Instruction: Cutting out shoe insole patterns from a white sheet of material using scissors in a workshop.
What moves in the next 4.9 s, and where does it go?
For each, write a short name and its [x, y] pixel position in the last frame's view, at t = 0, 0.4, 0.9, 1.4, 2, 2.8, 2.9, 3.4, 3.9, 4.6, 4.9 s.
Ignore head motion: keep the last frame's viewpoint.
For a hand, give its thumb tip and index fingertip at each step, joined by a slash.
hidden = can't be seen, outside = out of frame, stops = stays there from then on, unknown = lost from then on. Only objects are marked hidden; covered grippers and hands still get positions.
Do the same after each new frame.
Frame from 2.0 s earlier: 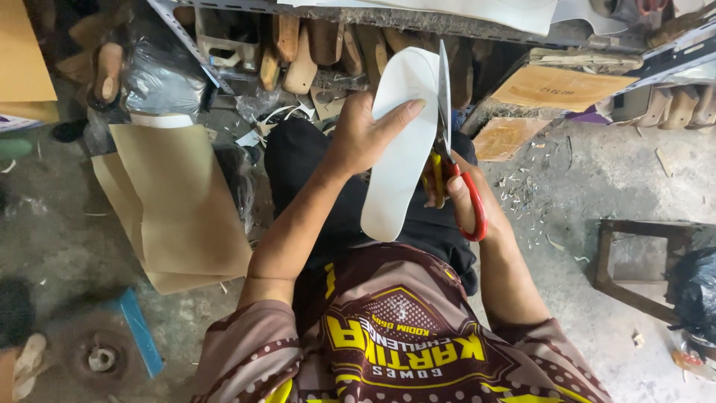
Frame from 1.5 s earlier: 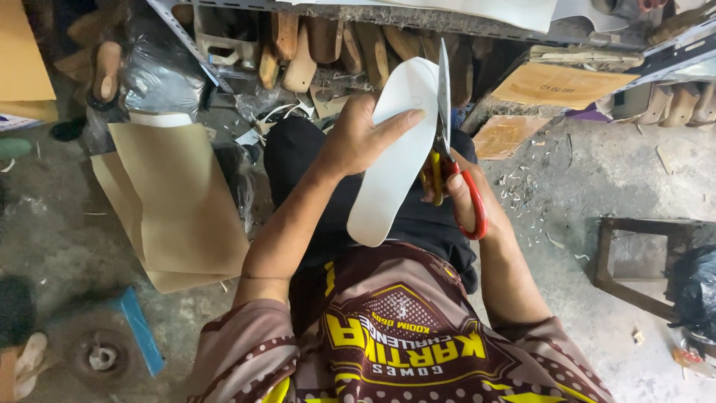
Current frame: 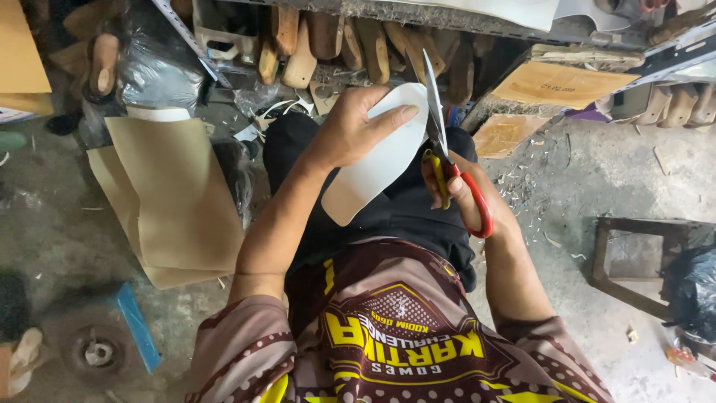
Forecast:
large scissors with red and yellow handles: [442, 152] [443, 155] [445, 158] [445, 156] [457, 153] [502, 84] [488, 88] [443, 142] [437, 130] stops
white cut-out insole: [380, 157] [373, 161] [367, 165] [367, 165] [363, 163] [398, 103] [372, 114] [352, 84] [349, 91] [349, 100] [346, 101]
left hand: [417, 107]/[397, 134] [410, 118]/[394, 138] [407, 127]/[391, 146] [410, 130]/[396, 146] [407, 130]/[392, 147] [440, 154]/[441, 98] [439, 114]/[442, 103] [411, 82]/[406, 71] [409, 79]/[411, 73] [414, 83]/[417, 79] [418, 85]/[411, 73]
right hand: [450, 177]/[425, 182] [452, 179]/[426, 182] [455, 185]/[434, 186] [458, 187]/[434, 185] [463, 180]/[437, 175] [447, 97]/[454, 106] [439, 106]/[444, 113] [442, 169]/[410, 160] [433, 157]/[406, 150] stops

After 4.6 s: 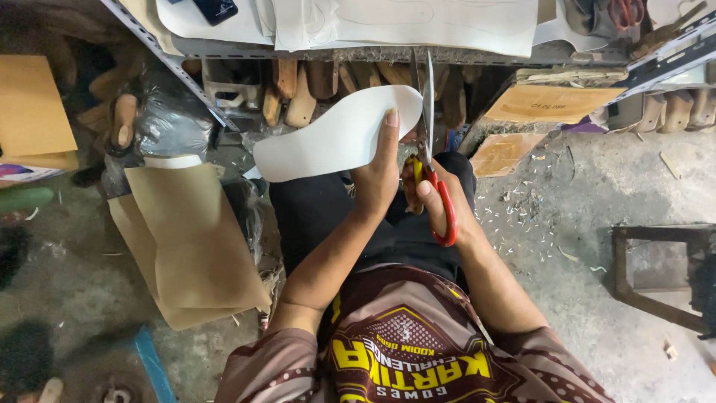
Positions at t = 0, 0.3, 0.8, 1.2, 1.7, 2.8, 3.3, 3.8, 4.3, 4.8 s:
large scissors with red and yellow handles: [426, 154] [425, 153] [425, 155] [426, 155] [423, 154] [426, 153] [481, 120] [461, 125] [425, 156] [420, 155]
white cut-out insole: [340, 137] [338, 137] [330, 134] [324, 126] [327, 126] [326, 127] [369, 165] [362, 137] [332, 139] [329, 142]
left hand: [398, 117]/[401, 112] [403, 118]/[396, 107] [388, 114]/[401, 116] [379, 111]/[391, 112] [384, 115]/[380, 109] [378, 113]/[387, 108] [426, 171]/[442, 164] [407, 139]/[400, 126] [383, 119]/[395, 124] [379, 120]/[394, 128]
right hand: [420, 181]/[402, 179] [422, 180]/[403, 181] [426, 180]/[408, 184] [428, 182]/[406, 184] [425, 185]/[404, 181] [428, 174]/[407, 182] [435, 149]/[438, 143] [428, 145]/[431, 156] [427, 177]/[397, 181] [421, 178]/[397, 178]

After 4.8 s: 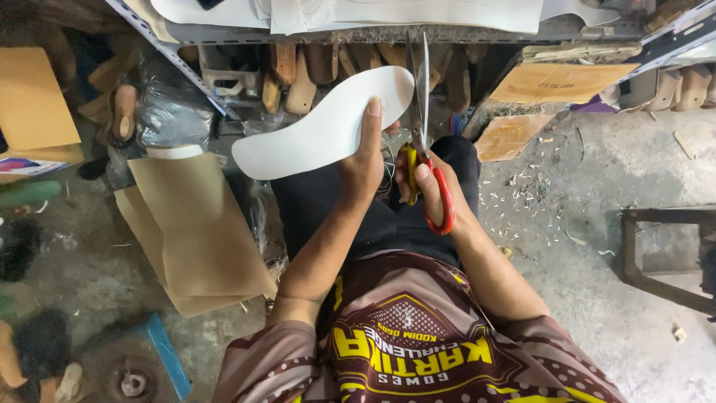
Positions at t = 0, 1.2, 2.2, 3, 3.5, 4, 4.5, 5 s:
large scissors with red and yellow handles: [421, 140] [509, 85] [512, 120] [513, 142] [512, 133] [507, 138] stops
white cut-out insole: [326, 128] [379, 109] [404, 82] hidden hidden hidden hidden hidden
left hand: [376, 103]/[393, 111] [319, 115]/[327, 118] [351, 104]/[357, 94] unknown
right hand: [422, 163]/[398, 164] [460, 102]/[467, 107] [484, 134]/[483, 141] [490, 151]/[481, 157] [489, 144]/[483, 147] [488, 144]/[484, 151] stops

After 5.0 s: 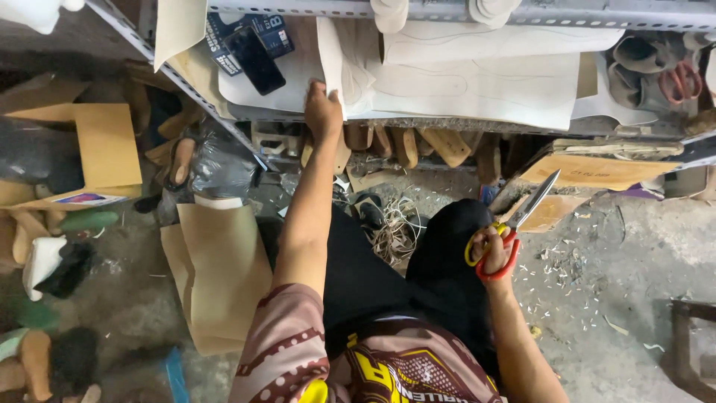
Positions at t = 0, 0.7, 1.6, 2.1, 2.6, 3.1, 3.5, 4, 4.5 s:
large scissors with red and yellow handles: [514, 223] [402, 233] [400, 267] [390, 269] [462, 212] [445, 211] [415, 264] [407, 266] [408, 265]
white sheet piece with traced insole outline: [331, 65] [374, 220] [322, 188] [355, 196] [416, 221] [342, 175] [333, 141] [348, 155] [353, 159]
left hand: [335, 91]/[327, 88] [373, 246]/[364, 226] [329, 202]/[336, 201] [353, 210]/[359, 209] [380, 261]/[389, 246] [351, 213]/[354, 224] [343, 175]/[343, 155] [361, 191]/[364, 188] [366, 193]/[363, 199]
right hand: [493, 226]/[489, 232] [391, 254]/[399, 251] [394, 284]/[397, 299] [389, 290]/[392, 286] [443, 225]/[434, 231] [434, 226]/[427, 226] [414, 281]/[402, 278] [402, 284]/[395, 282] [403, 282]/[395, 280]

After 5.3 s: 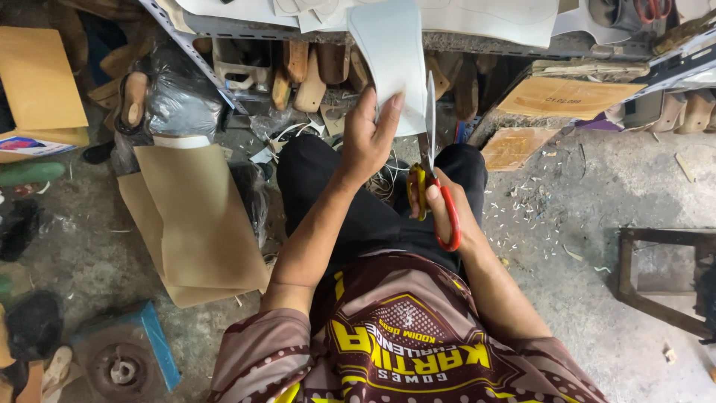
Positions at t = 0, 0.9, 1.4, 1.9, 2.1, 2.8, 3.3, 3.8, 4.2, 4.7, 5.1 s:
large scissors with red and yellow handles: [430, 166] [429, 167] [429, 172] [432, 173] [430, 173] [432, 173] [440, 179] [440, 177] [439, 177] [449, 197] [449, 205]
white sheet piece with traced insole outline: [394, 65] [387, 76] [385, 65] [392, 67] [391, 67] [393, 79] [394, 86] [393, 86] [390, 86] [397, 101] [398, 104]
left hand: [397, 99]/[403, 96] [399, 99]/[401, 97] [388, 62]/[393, 64] [397, 69]/[401, 68] [396, 70]/[400, 70] [398, 84]/[400, 90] [403, 97]/[405, 91] [403, 98]/[402, 92] [401, 98]/[403, 94] [412, 110]/[407, 108] [413, 111]/[410, 114]
right hand: [430, 183]/[409, 187] [425, 178]/[410, 196] [430, 189]/[415, 202] [432, 188]/[419, 203] [433, 188]/[421, 204] [431, 186]/[417, 199] [433, 184]/[418, 195] [433, 182]/[420, 194] [432, 179]/[421, 193] [417, 181]/[421, 217] [417, 182]/[421, 221]

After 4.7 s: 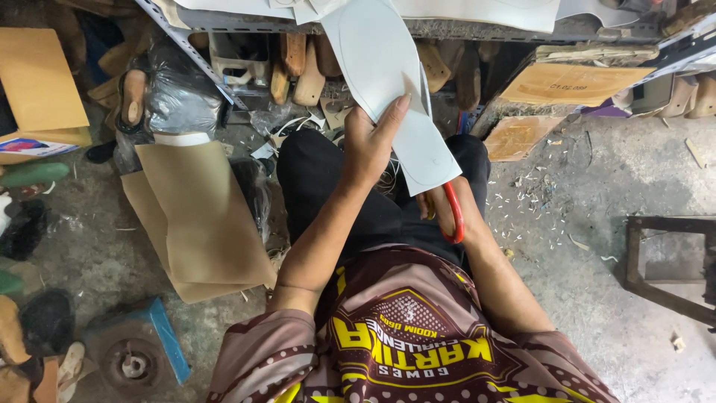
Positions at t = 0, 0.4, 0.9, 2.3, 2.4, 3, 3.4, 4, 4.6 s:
large scissors with red and yellow handles: [447, 190] [448, 199] [455, 206] [437, 133] [437, 132] [444, 142] [444, 153] [454, 146] [439, 157]
white sheet piece with traced insole outline: [392, 93] [392, 96] [399, 104] [402, 118] [402, 118] [407, 125] [404, 126] [395, 118] [400, 125]
left hand: [406, 103]/[402, 101] [407, 103]/[406, 107] [394, 88]/[395, 94] [399, 101]/[401, 109] [399, 103]/[401, 110] [405, 114]/[406, 116] [404, 111]/[403, 116] [405, 102]/[393, 103] [401, 90]/[397, 91]
right hand: [415, 175]/[420, 212] [414, 176]/[420, 215] [427, 174]/[421, 199] [431, 188]/[429, 191] [429, 190]/[430, 191] [422, 185]/[427, 187] [425, 184]/[431, 192] [420, 182]/[430, 179] [441, 181]/[423, 191]

